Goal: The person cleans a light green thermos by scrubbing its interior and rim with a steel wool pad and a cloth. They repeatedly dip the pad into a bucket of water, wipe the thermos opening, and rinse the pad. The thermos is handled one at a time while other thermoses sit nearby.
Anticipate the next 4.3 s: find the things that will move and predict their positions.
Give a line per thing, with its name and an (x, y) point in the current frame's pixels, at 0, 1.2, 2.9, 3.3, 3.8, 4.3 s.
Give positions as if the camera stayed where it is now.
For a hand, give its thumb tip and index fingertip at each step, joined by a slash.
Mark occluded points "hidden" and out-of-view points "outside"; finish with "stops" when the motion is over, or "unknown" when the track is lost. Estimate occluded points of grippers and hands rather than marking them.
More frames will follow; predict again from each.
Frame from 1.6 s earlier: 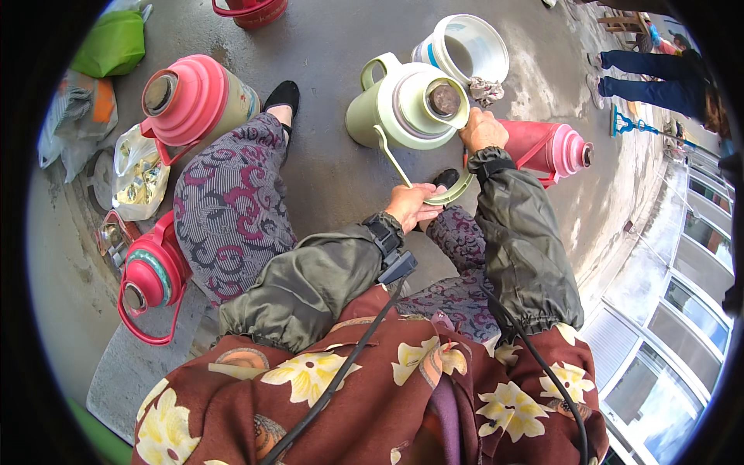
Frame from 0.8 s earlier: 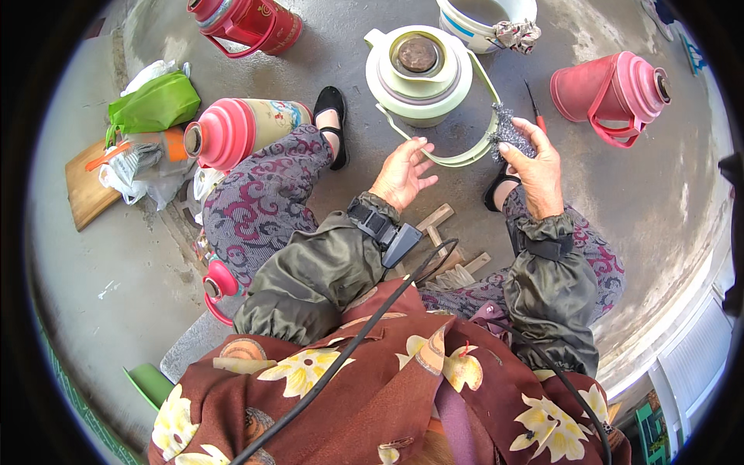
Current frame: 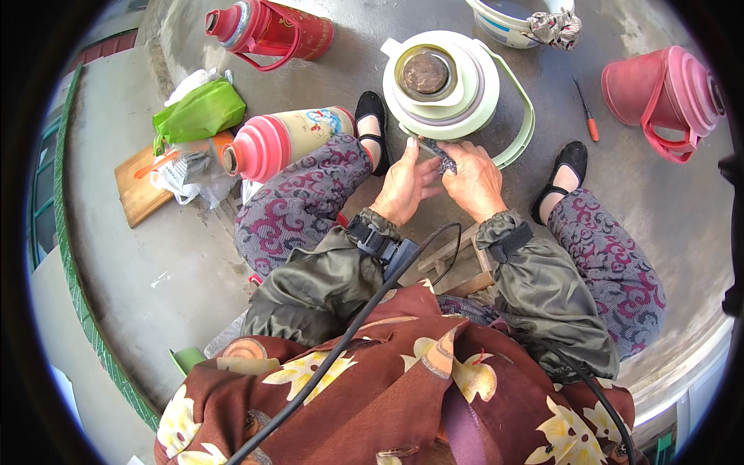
light green thermos: (439, 87) (454, 76) (428, 95) (417, 109) (420, 106) (446, 93)
steel wool pad: (439, 155) hidden (530, 169) (540, 157) (551, 144) (561, 132)
left hand: (410, 138)/(432, 146) (427, 120)/(461, 135) (445, 133)/(473, 140) (450, 149)/(493, 148) (427, 144)/(504, 140) (504, 152)/(513, 155)
right hand: (447, 167)/(442, 143) (508, 175)/(500, 159) (532, 191)/(517, 159) (478, 184)/(470, 175) (471, 156)/(472, 147) (564, 135)/(552, 124)

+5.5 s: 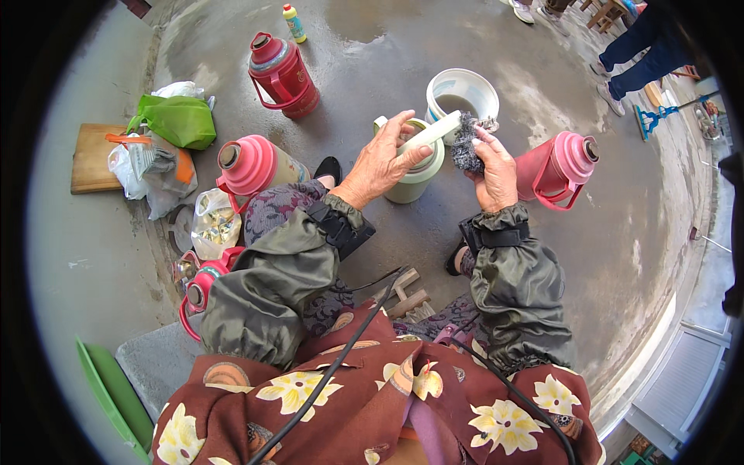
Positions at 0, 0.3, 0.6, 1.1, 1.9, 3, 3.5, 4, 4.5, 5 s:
light green thermos: (413, 166) (409, 155) (405, 149) (403, 151) (383, 170) (385, 170) (399, 154) (395, 147) (410, 152) (414, 148)
steel wool pad: (466, 148) (477, 154) (427, 92) (425, 103) (351, 123) (358, 112) (408, 123) (449, 130) (500, 107) (495, 155)
left hand: (423, 148)/(408, 118) (367, 78)/(366, 72) (369, 75)/(371, 75) (354, 72)/(368, 81) (340, 70)/(375, 87) (337, 65)/(385, 89) (397, 79)/(414, 89) (387, 92)/(396, 86) (351, 79)/(359, 79) (360, 79)/(364, 80)
right hand: (482, 145)/(480, 131) (480, 149)/(483, 138) (433, 103)/(428, 92) (433, 109)/(428, 102) (359, 120)/(361, 113) (370, 124)/(371, 121) (421, 116)/(418, 102) (452, 118)/(448, 109) (512, 100)/(505, 94) (495, 142)/(502, 137)

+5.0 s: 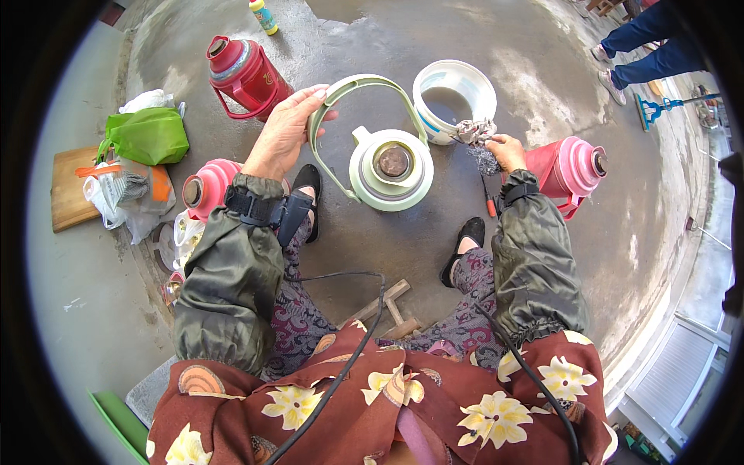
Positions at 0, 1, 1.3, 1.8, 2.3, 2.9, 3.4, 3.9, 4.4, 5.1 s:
light green thermos: (391, 170) (373, 182) (370, 192) (397, 178) (398, 185) (401, 177) (401, 173) (392, 178) (380, 183) (386, 181)
steel wool pad: (487, 159) (632, 109) (361, 100) (505, 154) (475, 201) (484, 213) (484, 213) (484, 213) hidden hidden
gray patterned cloth: (473, 130) (495, 50) (338, 146) (342, 137) (316, 150) (324, 148) (331, 147) (350, 150) (358, 141) (354, 149)
orange-handled screwdriver: (488, 199) (488, 199) (488, 199) (488, 199) (488, 199) (488, 199) (490, 199) (501, 183) (404, 135) (405, 135)
left hand: (321, 92)/(329, 90) (308, 83)/(335, 77) (327, 93)/(355, 85) (321, 90)/(331, 89) (295, 90)/(308, 86) (318, 97)/(319, 84) (330, 104)/(327, 81) (348, 105)/(349, 84) stops
right hand: (487, 144)/(495, 137) (650, 54)/(603, 1) (365, 59)/(364, 58) (518, 150)/(511, 151) (480, 187)/(479, 194) (495, 215)/(498, 211) (494, 216)/(499, 212) (500, 186)/(506, 185) (422, 122)/(401, 127) (422, 154)/(413, 129)

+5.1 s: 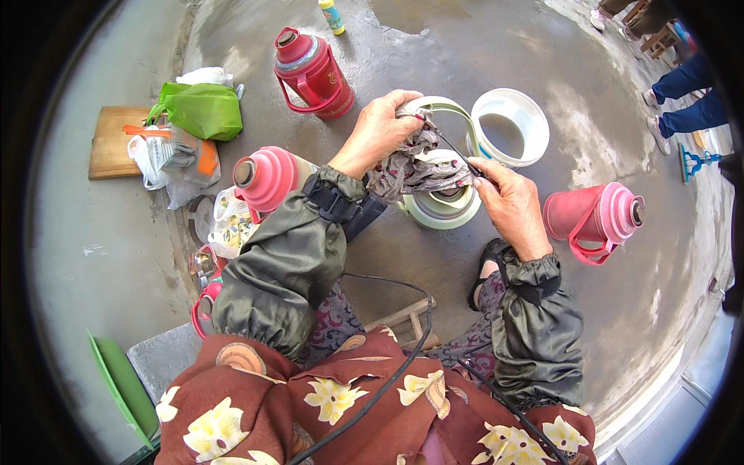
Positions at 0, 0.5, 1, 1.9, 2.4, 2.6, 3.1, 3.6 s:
gray patterned cloth: (414, 163) (410, 165) (410, 166) (424, 170) (419, 165) (417, 166) (422, 163) (429, 164)
orange-handled screwdriver: (467, 163) (466, 153) (464, 182) (485, 175) (467, 170) (462, 170) (475, 154) (491, 155)
left hand: (418, 120)/(419, 101) (424, 116)/(423, 102) (424, 121)/(421, 104) (429, 138)/(438, 109) (413, 134)/(422, 98) (413, 132)/(422, 99) (419, 129)/(424, 104) (422, 135)/(427, 107)
right hand: (477, 180)/(472, 156) (469, 169)/(463, 152) (474, 191)/(464, 175) (487, 184)/(478, 170) (477, 180)/(464, 160) (470, 184)/(458, 162) (478, 166)/(473, 146) (494, 167)/(492, 148)

